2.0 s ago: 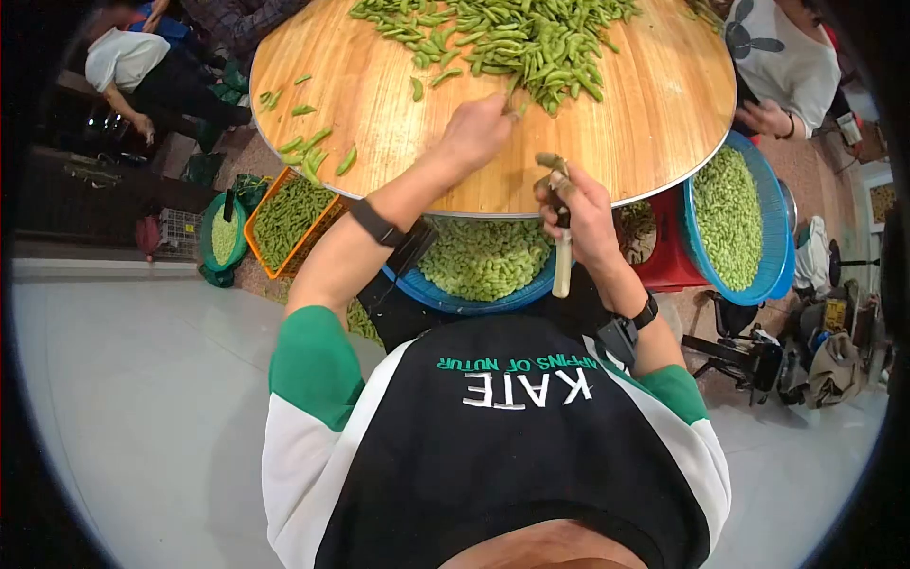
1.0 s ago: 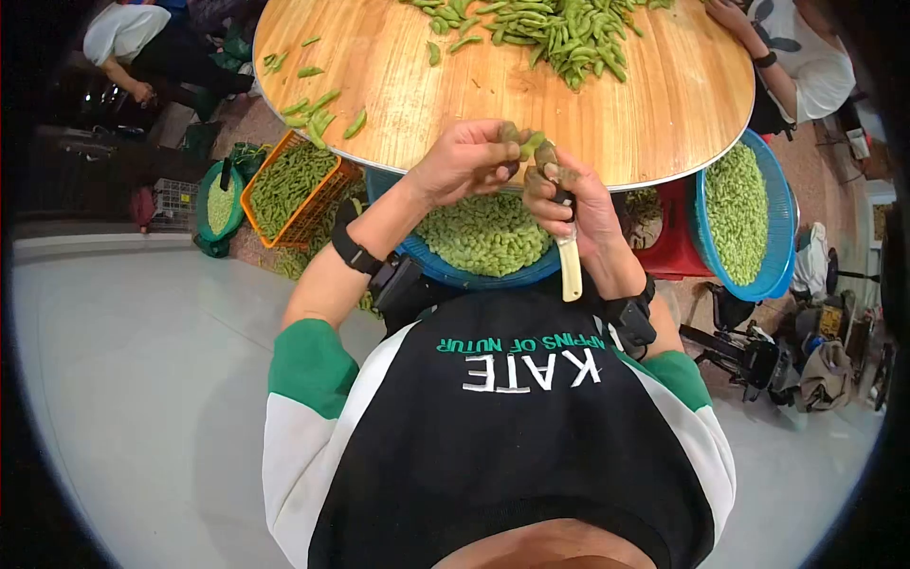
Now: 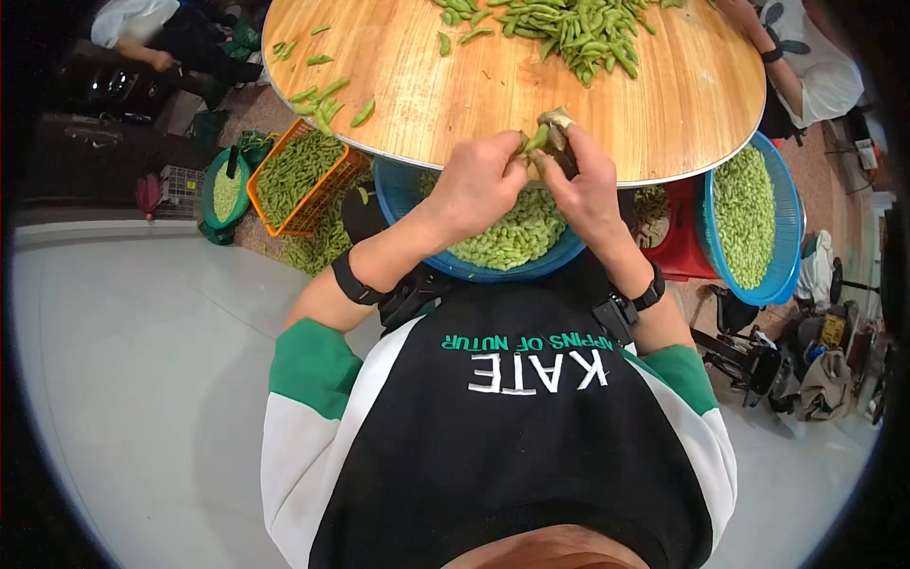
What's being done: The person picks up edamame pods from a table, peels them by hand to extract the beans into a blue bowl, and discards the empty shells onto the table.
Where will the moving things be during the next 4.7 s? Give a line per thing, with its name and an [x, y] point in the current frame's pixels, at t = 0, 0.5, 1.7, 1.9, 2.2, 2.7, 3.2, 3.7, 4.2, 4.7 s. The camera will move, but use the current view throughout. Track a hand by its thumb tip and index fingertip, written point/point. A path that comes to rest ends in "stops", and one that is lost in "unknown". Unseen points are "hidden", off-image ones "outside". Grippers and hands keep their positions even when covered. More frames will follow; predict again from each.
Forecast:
small knife with cream handle: [563, 161] [539, 178] [584, 195] [578, 205] [575, 213] [582, 218] [562, 222] [563, 219] [538, 190] [528, 206]
green edamame pod: [537, 138] [515, 184] hidden hidden hidden hidden hidden hidden hidden hidden
green edamame pod: hidden hidden [541, 88] [545, 112] [541, 122] [546, 129] [532, 129] [526, 142] [517, 192] hidden
left hand: [517, 162]/[511, 162] [498, 204]/[497, 202] [530, 95]/[530, 99] [531, 121]/[534, 127] [528, 132]/[529, 141] [525, 133]/[537, 133] [509, 151]/[506, 147] [508, 160]/[505, 159] [508, 206]/[501, 203] [468, 111]/[472, 98]
right hand: [539, 156]/[548, 125] [529, 178]/[531, 161] [586, 125]/[565, 114] [573, 134]/[550, 124] [568, 144]/[547, 142] [578, 140]/[553, 144] [555, 146]/[535, 147] [537, 165]/[533, 152] [528, 191]/[532, 165] [511, 210]/[517, 196]

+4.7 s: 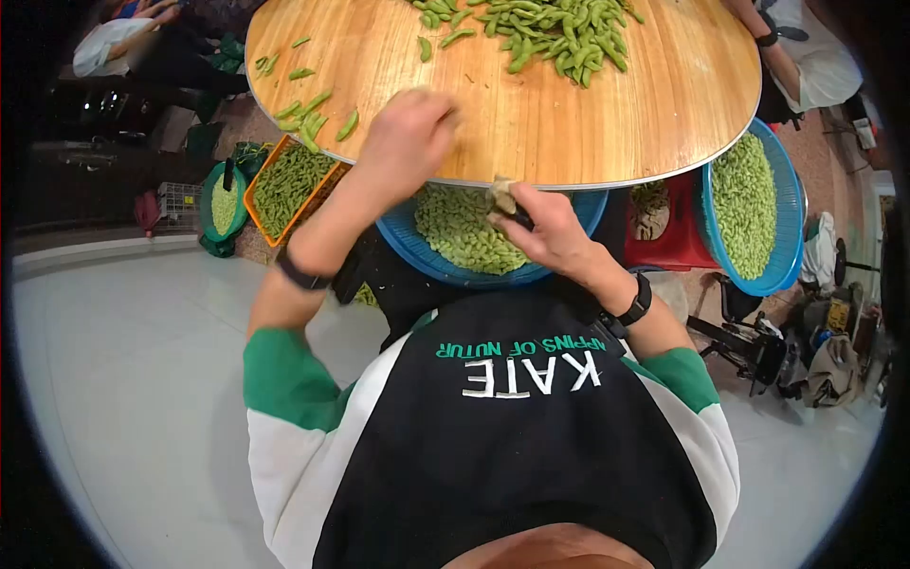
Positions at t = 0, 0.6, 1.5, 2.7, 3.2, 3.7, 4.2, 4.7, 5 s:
small knife with cream handle: [518, 215] [570, 212] [565, 239] [558, 168] [525, 208] [528, 222] [521, 232] [587, 249] [584, 214]
green edamame pod: hidden [545, 114] [530, 136] [525, 157] [498, 205] [491, 213] hidden hidden hidden
left hand: [450, 121]/[453, 107] [527, 129]/[531, 126] [508, 146]/[509, 143] [509, 180]/[501, 177] [489, 213]/[502, 211] [480, 224]/[485, 201] [426, 153]/[422, 142] [566, 59]/[562, 48] [518, 86]/[518, 78]
right hand: [500, 220]/[505, 205] [567, 143]/[548, 131] [560, 161]/[539, 155] [532, 166]/[544, 132] [513, 205]/[518, 190] [520, 228]/[520, 209] [499, 240]/[504, 219] [562, 205]/[548, 174] [585, 147]/[567, 124]

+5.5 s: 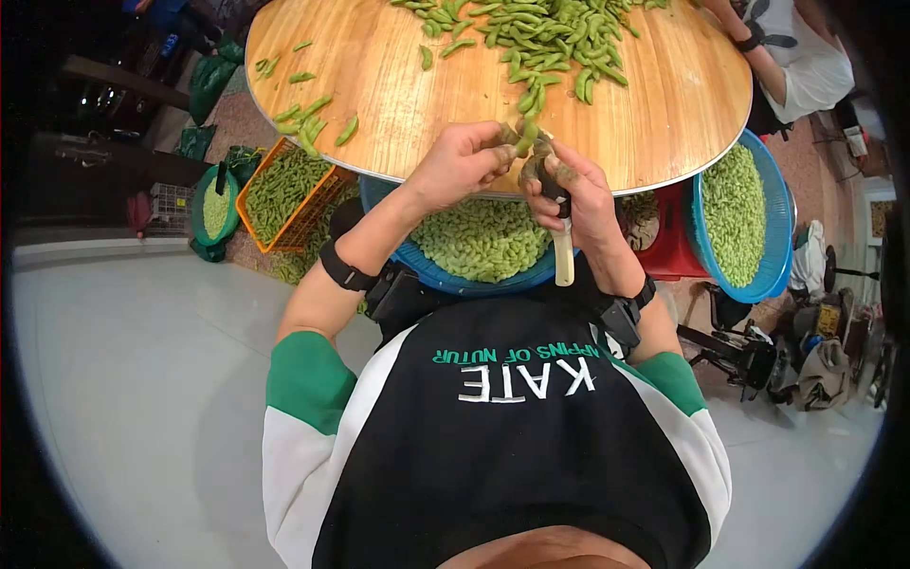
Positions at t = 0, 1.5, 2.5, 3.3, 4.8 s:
small knife with cream handle: [562, 225] [552, 252] [525, 197] [520, 221] [581, 222]
green edamame pod: [526, 138] [517, 150] [508, 197] [492, 227] hidden
left hand: [511, 151]/[516, 157] [505, 163]/[502, 159] [504, 211]/[494, 209] [485, 255]/[487, 228] [551, 126]/[550, 128]
right hand: [554, 158]/[531, 151] [544, 170]/[529, 167] [510, 207]/[520, 186] [509, 226]/[513, 211] [579, 157]/[561, 143]

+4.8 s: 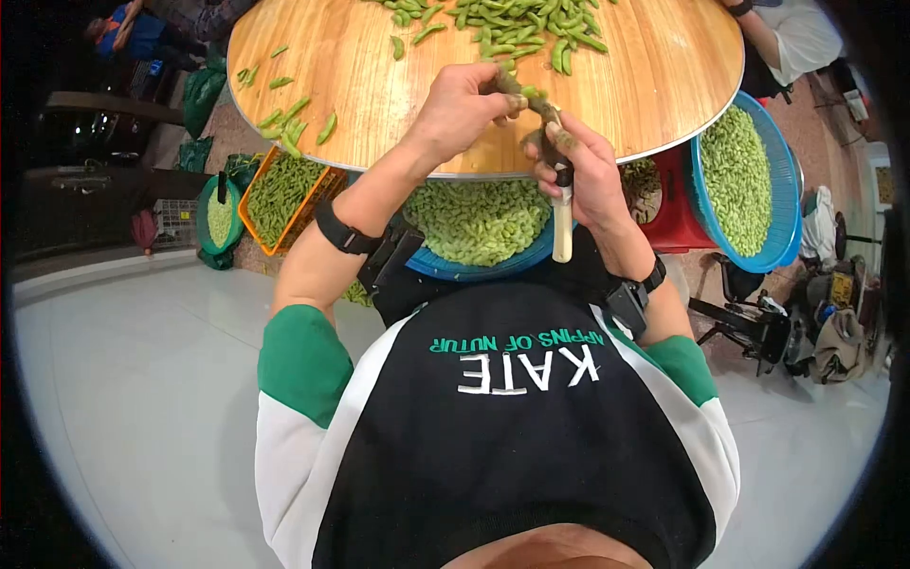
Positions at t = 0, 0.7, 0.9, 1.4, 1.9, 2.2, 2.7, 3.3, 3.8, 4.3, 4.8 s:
small knife with cream handle: [563, 196] [543, 204] [544, 207] [540, 212] [534, 203] [534, 199] [525, 208] [520, 204] [504, 213] [523, 220] [511, 227]
green edamame pod: [529, 94] [505, 113] [505, 115] [500, 121] [489, 142] [489, 153] [482, 165] [477, 162] [461, 170] [452, 161] [468, 176]
left hand: [522, 100]/[522, 101] [499, 122]/[499, 123] [499, 127]/[497, 127] [490, 127]/[494, 124] [472, 146]/[479, 153] [472, 158]/[477, 164] [470, 166]/[475, 173] [463, 151]/[476, 157] [452, 157]/[459, 152] [438, 160]/[444, 146] [455, 153]/[463, 155]
right hand: [554, 128]/[534, 116] [533, 134]/[511, 131] [534, 138]/[510, 130] [530, 139]/[505, 136] [512, 148]/[496, 140] [505, 149]/[495, 145] [495, 151]/[487, 157] [485, 183]/[489, 171] [486, 219]/[482, 194] [496, 177]/[481, 153] [483, 171]/[463, 164]

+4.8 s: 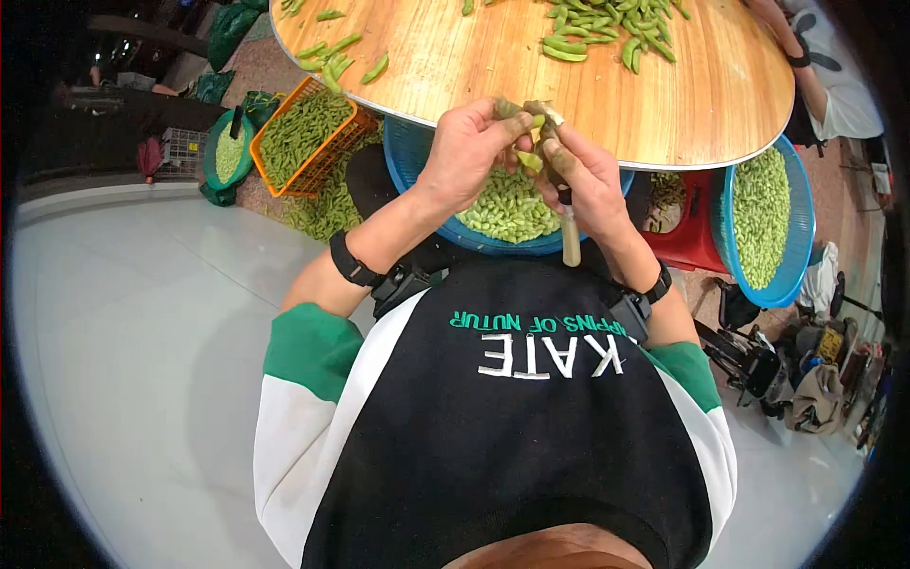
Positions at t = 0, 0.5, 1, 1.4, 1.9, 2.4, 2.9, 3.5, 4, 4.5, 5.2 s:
small knife with cream handle: [566, 208] [576, 216] [580, 213] [556, 211] [582, 189] [600, 89] [584, 164] [575, 177] [589, 182] [584, 189] [566, 210]
green edamame pod: [532, 147] [544, 148] [546, 150] [532, 147] [543, 129] [513, 86] [535, 106] [533, 123] [545, 127] [556, 125] [537, 135]
left hand: [523, 120]/[529, 124] [531, 124]/[537, 128] [527, 121]/[536, 129] [528, 106]/[536, 110] [539, 97]/[551, 95] [520, 78]/[525, 86] [552, 115]/[558, 114] [534, 130]/[537, 130] [550, 130]/[555, 139] [542, 137]/[541, 130] [526, 148]/[529, 141]
right hand: [551, 144]/[529, 133] [568, 144]/[541, 138] [563, 148]/[539, 132] [544, 142]/[528, 121] [559, 131]/[544, 97] [573, 84]/[578, 62] [556, 100]/[556, 95] [539, 118]/[547, 112] [564, 127]/[566, 133] [573, 121]/[567, 126] [558, 131]/[550, 146]

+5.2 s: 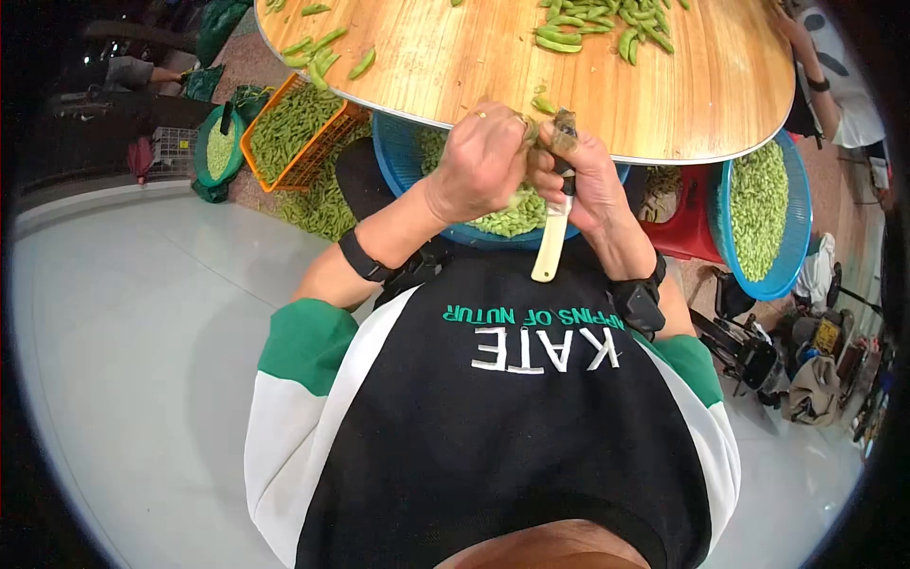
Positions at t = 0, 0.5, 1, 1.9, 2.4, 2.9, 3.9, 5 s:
small knife with cream handle: [559, 208] [617, 204] [637, 206] [556, 113] [448, 117] [563, 221] [596, 196] [594, 211]
green edamame pod: [557, 47] [557, 47] [557, 47] hidden hidden [565, 47] [574, 94] [566, 111]
left hand: [517, 144]/[520, 137] [389, 77]/[389, 71] [325, 110]/[325, 98] [345, 157]/[348, 153] [262, 120]/[260, 101] [547, 44]/[550, 39] [564, 110]/[563, 107] [551, 123]/[550, 113]
right hand: [551, 126]/[543, 142] [604, 148]/[598, 140] [646, 151]/[639, 140] [538, 110]/[536, 97] [401, 112]/[403, 89] [561, 153]/[545, 150] [605, 124]/[580, 109] [603, 131]/[574, 126]

